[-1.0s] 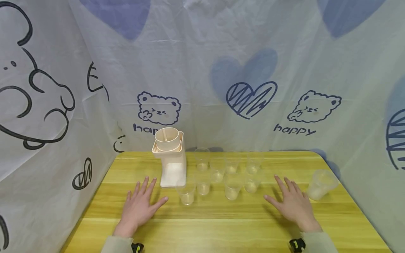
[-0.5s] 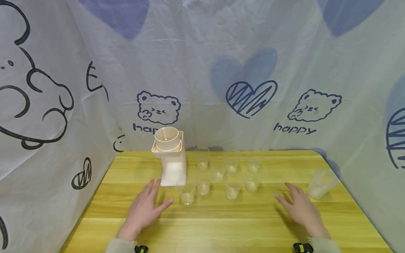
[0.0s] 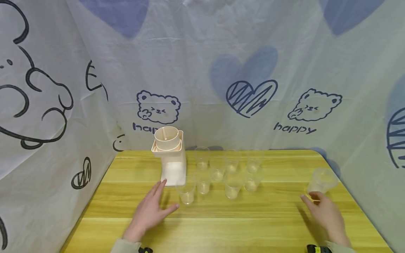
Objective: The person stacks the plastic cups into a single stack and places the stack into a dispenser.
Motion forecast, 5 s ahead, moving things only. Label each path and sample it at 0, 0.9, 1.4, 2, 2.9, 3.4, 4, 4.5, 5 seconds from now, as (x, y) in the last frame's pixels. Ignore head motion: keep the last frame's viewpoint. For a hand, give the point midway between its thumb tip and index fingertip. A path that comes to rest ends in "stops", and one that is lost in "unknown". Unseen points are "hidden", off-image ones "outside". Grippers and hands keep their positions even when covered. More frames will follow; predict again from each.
stack of clear plastic cups: (322, 182) (322, 182) (321, 183) (304, 185) (264, 198) (246, 200) (239, 202) stops
left hand: (173, 188) (178, 191) (182, 190) (182, 190) (183, 188) (185, 186) stops
right hand: (298, 190) (319, 180) (315, 178) (298, 179) (259, 190) (241, 196) (235, 197) stops

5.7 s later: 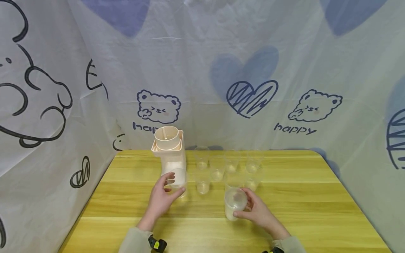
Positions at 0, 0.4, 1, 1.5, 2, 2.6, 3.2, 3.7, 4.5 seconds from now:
clear plastic cup: (178, 184) (186, 179) (207, 179) (221, 183) (229, 187) (233, 195) (234, 201) (234, 203) hidden
left hand: (180, 178) (186, 173) (206, 174) (220, 178) (225, 183) (228, 190) (226, 193) (227, 195) (216, 194)

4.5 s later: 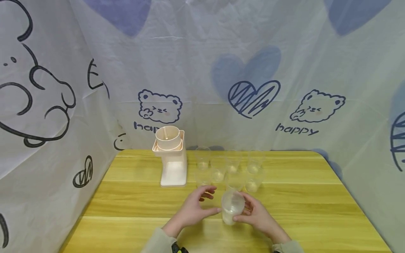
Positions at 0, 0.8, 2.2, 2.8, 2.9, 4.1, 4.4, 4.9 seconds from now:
clear plastic cup: (204, 181) (204, 181) (203, 183) (203, 183) (202, 183) (208, 175) (212, 177) (224, 185)
left hand: (216, 194) (198, 175) (202, 172) (201, 172) (201, 172) (205, 168) (209, 169) (221, 179)

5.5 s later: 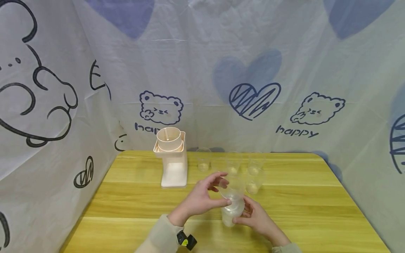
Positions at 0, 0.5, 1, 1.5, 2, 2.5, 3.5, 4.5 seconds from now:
clear plastic cup: (232, 191) (233, 198) (233, 203) (232, 204) (233, 205) hidden hidden hidden
left hand: (227, 184) (228, 190) (227, 196) (227, 197) (227, 197) (217, 187) (222, 178) (229, 178)

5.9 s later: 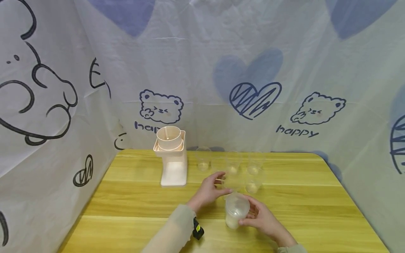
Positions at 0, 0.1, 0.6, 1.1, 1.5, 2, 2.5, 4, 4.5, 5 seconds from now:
stack of clear plastic cups: (237, 210) (236, 210) (235, 210) (235, 209) (233, 206) (232, 205) stops
clear plastic cup: (233, 186) (230, 186) (218, 188) (212, 184) (209, 176) (209, 171) (222, 176) (231, 186) (231, 192) (231, 196)
left hand: (227, 178) (224, 179) (215, 180) (212, 174) (209, 167) (208, 162) (218, 168) (227, 178) (226, 185) (226, 189)
right hand: (235, 203) (235, 203) (234, 203) (233, 202) (231, 200) (230, 198) stops

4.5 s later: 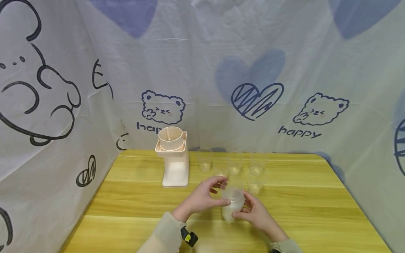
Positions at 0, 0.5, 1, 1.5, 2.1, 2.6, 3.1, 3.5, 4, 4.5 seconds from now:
left hand: (227, 186) (228, 190) (228, 191) (227, 191) (219, 183) (211, 174) (206, 167) (203, 161) (200, 155) (200, 153)

